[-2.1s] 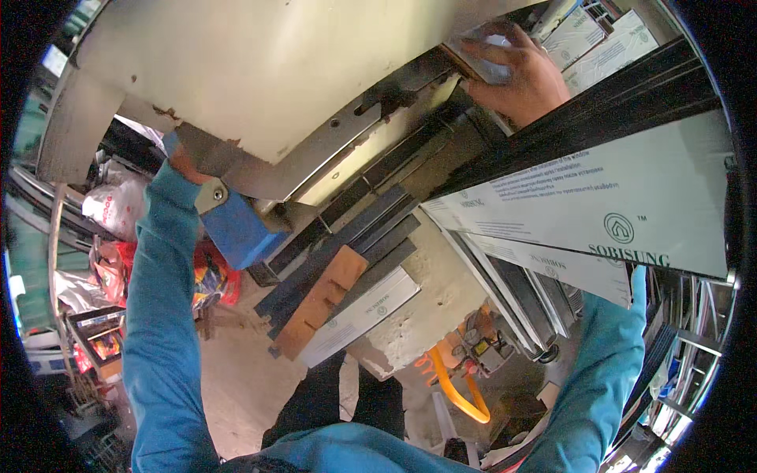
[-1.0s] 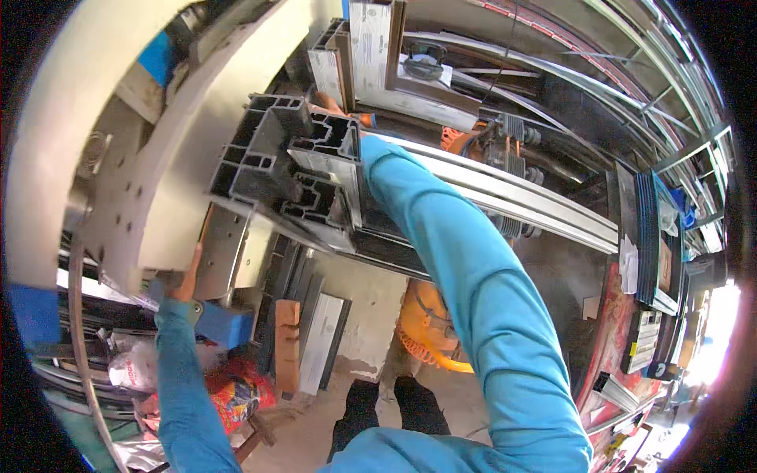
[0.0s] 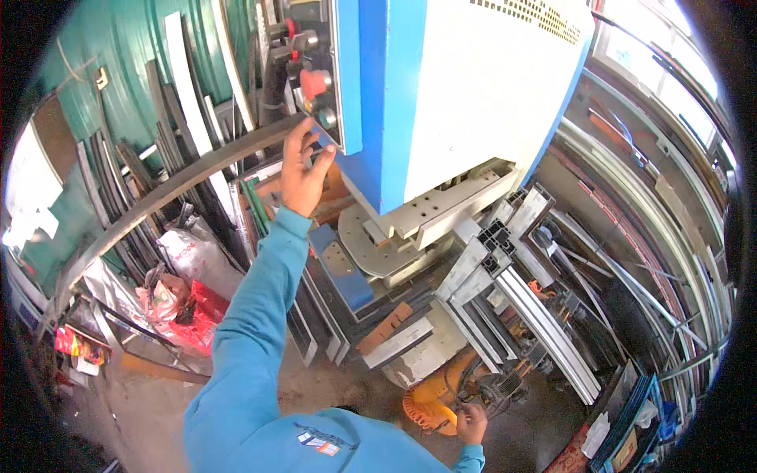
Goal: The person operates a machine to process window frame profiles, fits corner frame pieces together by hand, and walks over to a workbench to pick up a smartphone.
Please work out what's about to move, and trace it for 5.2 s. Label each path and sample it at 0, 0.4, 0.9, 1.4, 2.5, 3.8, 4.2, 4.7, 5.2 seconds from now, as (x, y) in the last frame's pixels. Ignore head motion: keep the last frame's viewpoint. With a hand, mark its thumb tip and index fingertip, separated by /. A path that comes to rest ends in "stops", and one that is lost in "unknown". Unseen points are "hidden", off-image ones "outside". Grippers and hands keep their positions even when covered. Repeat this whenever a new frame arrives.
left hand: (331, 152)/(312, 125) (302, 120)/(301, 105) (309, 123)/(311, 108) (310, 107)/(307, 101) (359, 133)/(321, 106) (424, 326)/(430, 318) (427, 399)/(432, 389) (374, 461)/(364, 453) (399, 441)/(392, 430)
right hand: (466, 413)/(469, 406) (441, 421)/(444, 415) (435, 418)/(436, 411) (424, 448)/(428, 443) (434, 453)/(438, 446) outside (473, 441)/(485, 433) (490, 350)/(481, 348) (469, 374)/(465, 366)

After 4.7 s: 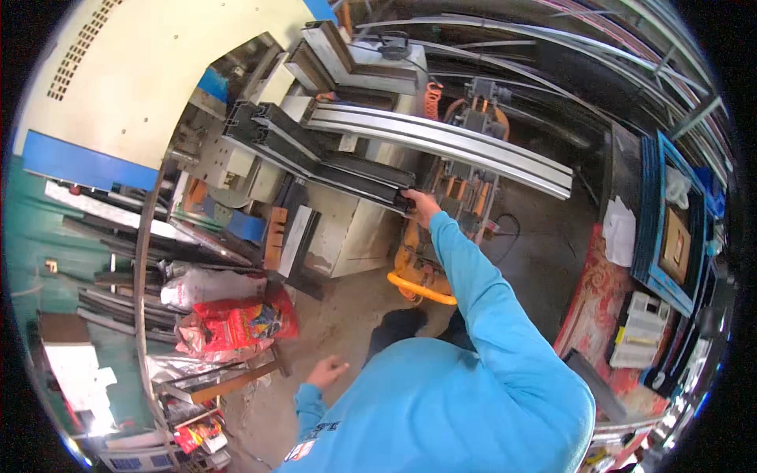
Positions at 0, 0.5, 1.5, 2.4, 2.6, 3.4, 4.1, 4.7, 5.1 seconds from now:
black L-shaped window frame corner piece: (316, 168) (326, 171) (332, 168) (522, 25) (496, 24) (422, 33) (372, 48) (363, 48) (363, 48)
left hand: (348, 362)/(344, 356) (350, 333)/(347, 324) (389, 318)/(386, 308) (442, 143)/(421, 123) (454, 146)/(422, 124) (454, 151)/(424, 130) unknown
right hand: (407, 190)/(405, 192) (410, 225)/(404, 219) (410, 217)/(402, 213) (570, 130)/(556, 124) (550, 104)/(538, 102) (476, 79)/(467, 82) (429, 83)/(426, 82) (444, 80)/(442, 85) (513, 76)/(503, 80)

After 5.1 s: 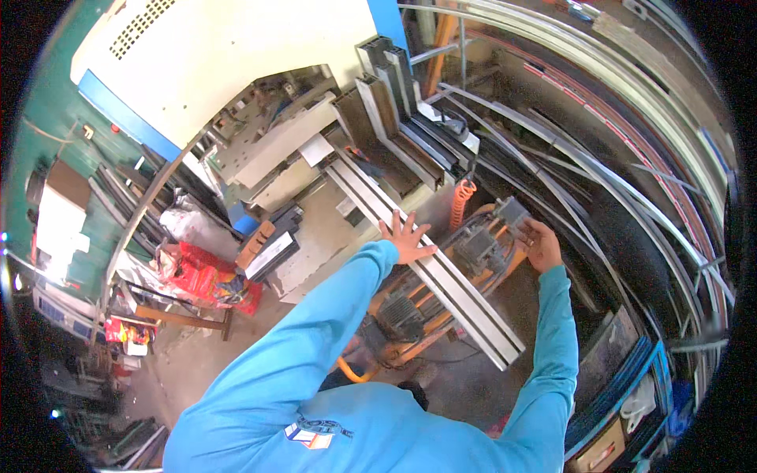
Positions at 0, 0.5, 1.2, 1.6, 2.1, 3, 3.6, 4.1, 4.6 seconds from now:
left hand: (436, 252)/(425, 226) (445, 247)/(438, 224) (412, 266)/(421, 232) (331, 399)/(341, 396) (313, 366)/(327, 399) (248, 343)/(248, 343) (265, 328)/(268, 323) (241, 323)/(253, 318) (77, 344)/(65, 342)
right hand: (535, 221)/(525, 219) (468, 393)/(465, 378) (339, 454)/(354, 457) (315, 442)/(331, 443) (316, 410)/(340, 404) (351, 422)/(352, 422) (295, 427)/(298, 426) (296, 429)/(298, 428) (298, 410)/(301, 409)

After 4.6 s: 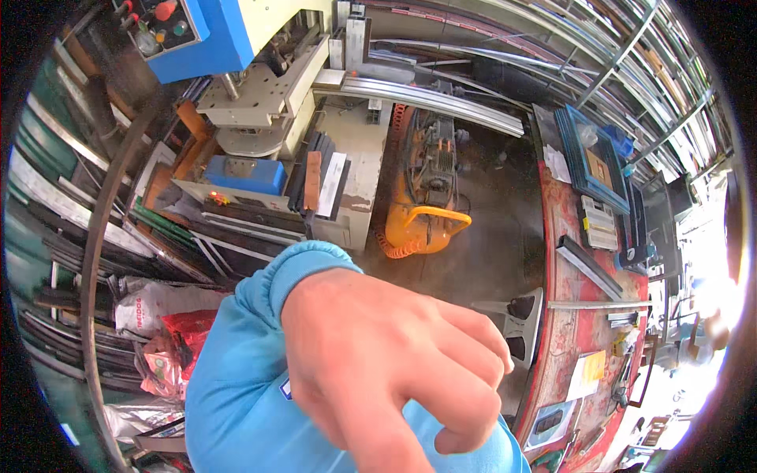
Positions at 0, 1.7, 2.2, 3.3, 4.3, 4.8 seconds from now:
left hand: outside (302, 320)/(305, 321) (319, 304)/(317, 302) (325, 311)/(324, 310) stops
right hand: (438, 336)/(436, 336) (436, 355)/(437, 358) (431, 361)/(432, 362) (433, 360)/(434, 361) (435, 353)/(437, 353) (434, 352)/(438, 354)

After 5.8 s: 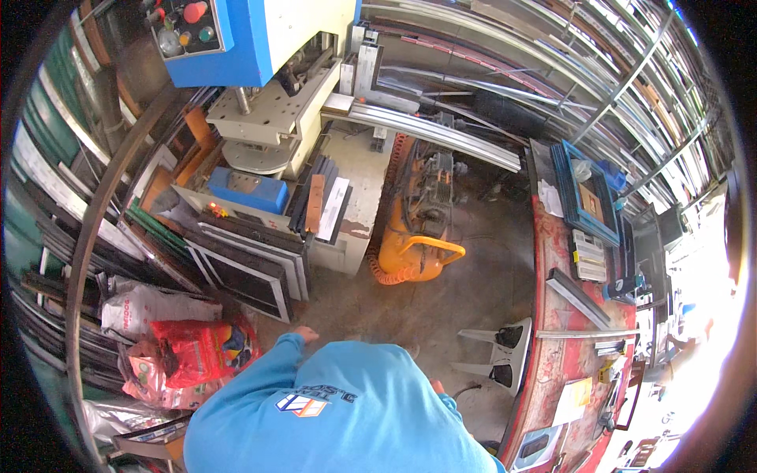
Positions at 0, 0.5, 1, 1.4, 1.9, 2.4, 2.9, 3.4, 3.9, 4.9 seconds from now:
left hand: (319, 338)/(315, 338) (322, 333)/(317, 333) (321, 337)/(317, 336) (322, 336)/(317, 336) (319, 338)/(316, 339) (323, 334)/(319, 337) (332, 326)/(331, 328) (402, 273)/(425, 281) (301, 322)/(293, 321) (349, 253)/(344, 228)
right hand: (418, 383)/(422, 382) (419, 383)/(422, 381) (421, 382)/(424, 382) (423, 381)/(425, 383) (421, 384)/(423, 386) (419, 390)/(420, 391) (418, 386)/(421, 387) (394, 302)/(402, 276) (418, 406)/(420, 409) (406, 395)/(408, 398)

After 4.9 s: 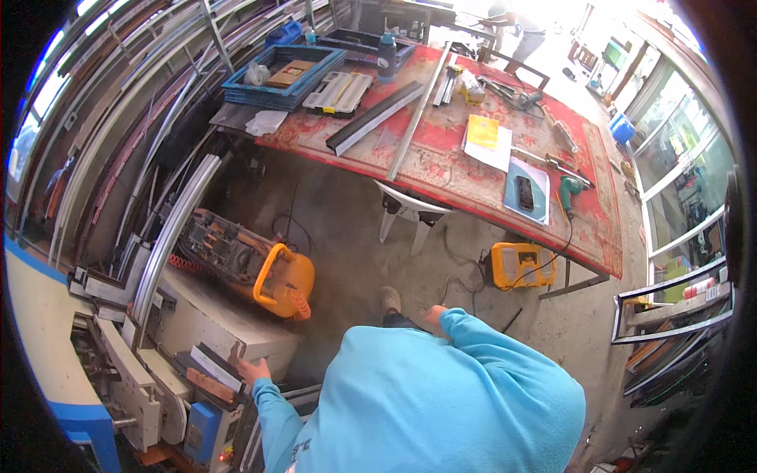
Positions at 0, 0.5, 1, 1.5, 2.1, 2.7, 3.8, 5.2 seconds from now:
left hand: (263, 360)/(240, 359) (276, 355)/(254, 361) (268, 345)/(244, 346) (265, 350)/(242, 348) (260, 357)/(234, 355) (255, 356)/(237, 359) (259, 354)/(250, 354) (267, 342)/(247, 352)
right hand: (423, 323)/(428, 319) (434, 316)/(438, 316) (428, 297)/(433, 299) (435, 264)/(440, 258) (427, 202)/(431, 185) (421, 201)/(427, 193) (423, 199)/(426, 194) (419, 186)/(427, 176)

